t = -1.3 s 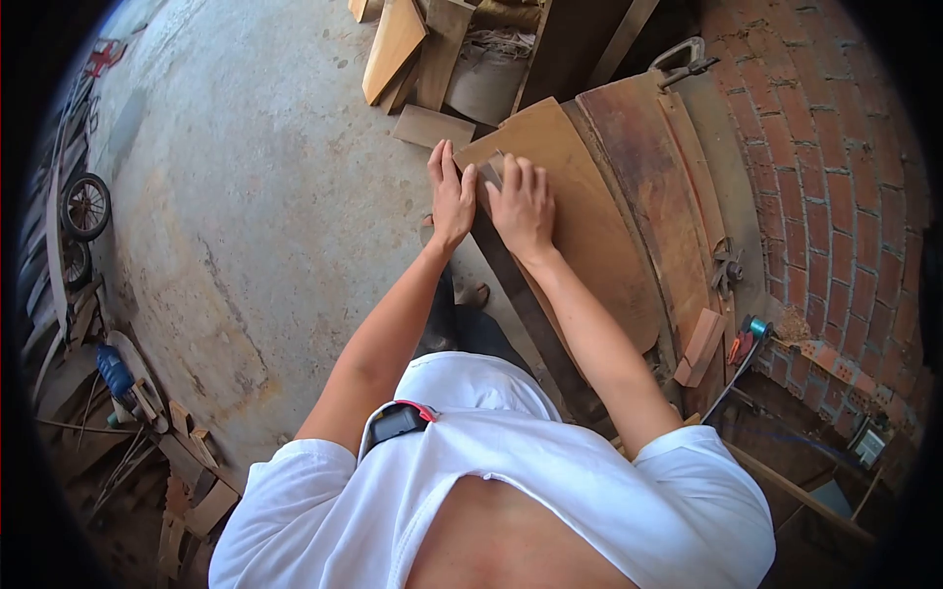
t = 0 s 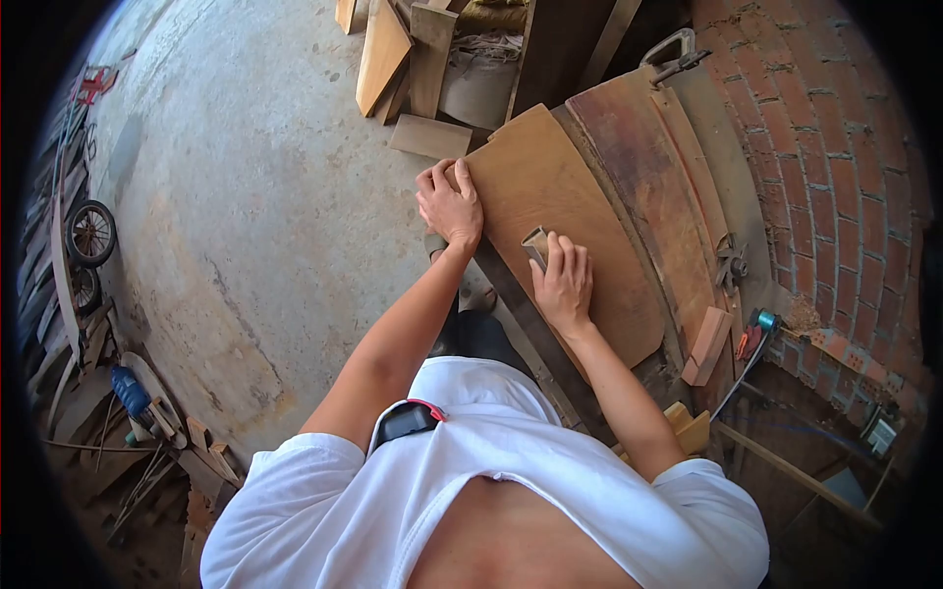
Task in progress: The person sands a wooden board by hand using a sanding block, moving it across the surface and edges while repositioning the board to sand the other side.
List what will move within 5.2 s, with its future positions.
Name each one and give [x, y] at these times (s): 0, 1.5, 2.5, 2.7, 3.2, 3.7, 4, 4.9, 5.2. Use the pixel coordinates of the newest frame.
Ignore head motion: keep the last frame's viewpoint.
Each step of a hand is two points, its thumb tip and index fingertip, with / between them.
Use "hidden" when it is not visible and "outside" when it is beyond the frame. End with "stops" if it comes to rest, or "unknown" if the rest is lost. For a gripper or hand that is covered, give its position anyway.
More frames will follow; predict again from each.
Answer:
brown wooden board with rounded corners: [567, 230] [555, 248] [557, 247] [559, 249] stops
small sanding block: [541, 247] [539, 96] [581, 353] [541, 287] [580, 370] [581, 365] [541, 284] [574, 346] [562, 320]
left hand: [462, 162]/[451, 163] [479, 164]/[452, 166] stops
right hand: [532, 262]/[552, 231] [529, 103]/[550, 94] [572, 358]/[591, 336] [533, 303]/[552, 277] [573, 381]/[591, 360] [573, 378]/[595, 359] [533, 298]/[557, 273] [565, 359]/[588, 338] [551, 333]/[577, 311]

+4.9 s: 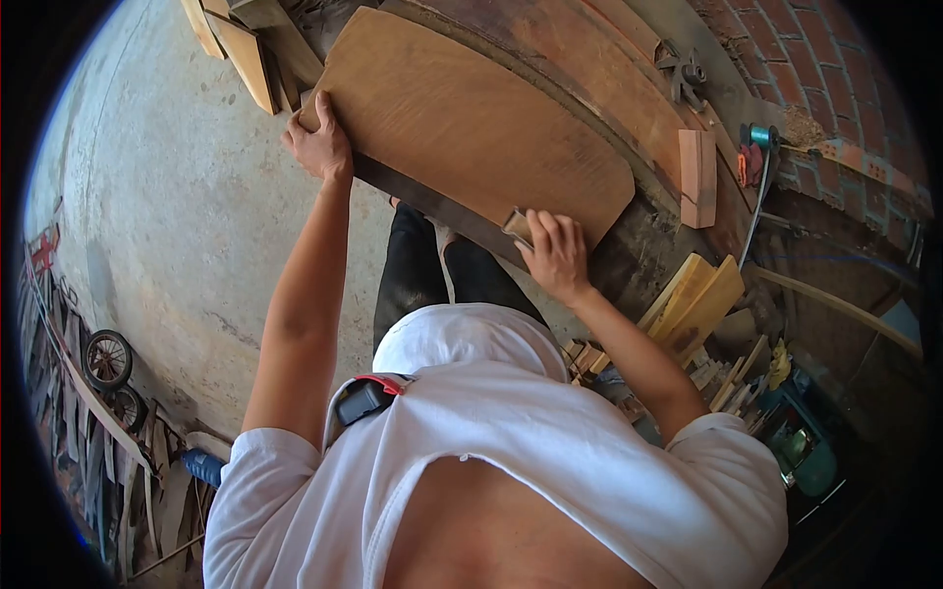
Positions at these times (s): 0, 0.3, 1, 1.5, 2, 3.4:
small sanding block: [522, 227] [490, 203] [418, 144] [538, 230] [561, 261] [587, 138]
right hand: [522, 245]/[530, 211] [487, 222]/[499, 185] [420, 165]/[426, 125] [534, 246]/[549, 215] [553, 271]/[565, 240] [577, 152]/[595, 122]

